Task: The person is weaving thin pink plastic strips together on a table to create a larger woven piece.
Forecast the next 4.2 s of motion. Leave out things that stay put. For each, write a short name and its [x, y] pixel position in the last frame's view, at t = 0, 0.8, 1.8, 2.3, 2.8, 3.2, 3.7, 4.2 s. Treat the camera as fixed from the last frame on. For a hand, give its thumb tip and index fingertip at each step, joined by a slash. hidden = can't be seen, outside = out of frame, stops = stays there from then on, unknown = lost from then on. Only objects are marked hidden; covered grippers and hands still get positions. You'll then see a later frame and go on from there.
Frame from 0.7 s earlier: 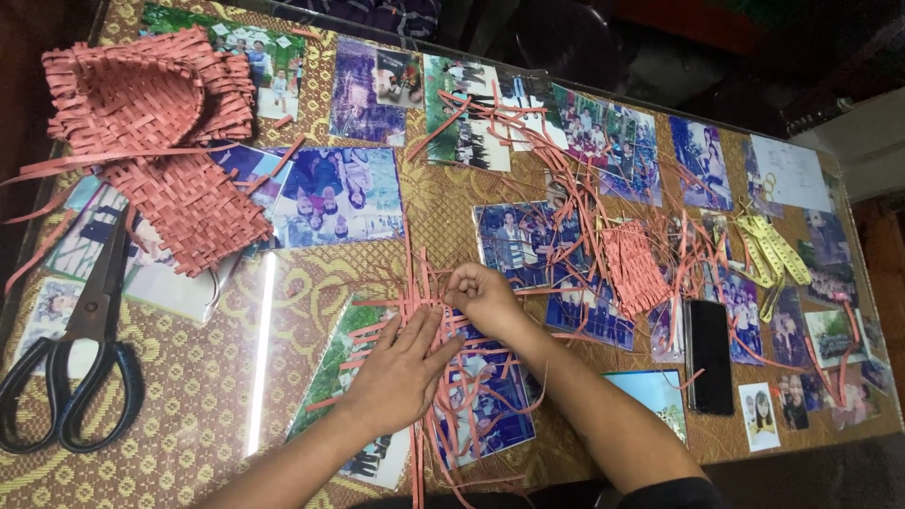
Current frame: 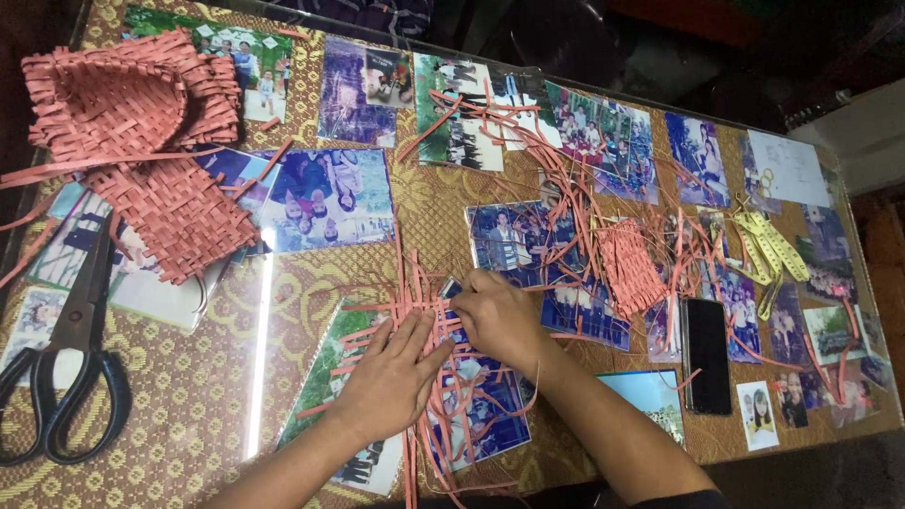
thin pink plastic strip: [450, 305] [443, 292] [440, 287] [442, 297] [440, 294] [439, 289] [441, 295] [442, 297]
right hand: [462, 307]/[457, 309] [451, 291]/[442, 283] [442, 283]/[454, 292] [447, 298]/[447, 296] [450, 293]/[446, 292] [443, 287]/[441, 284] [452, 294]/[446, 294] [447, 301]/[451, 302]

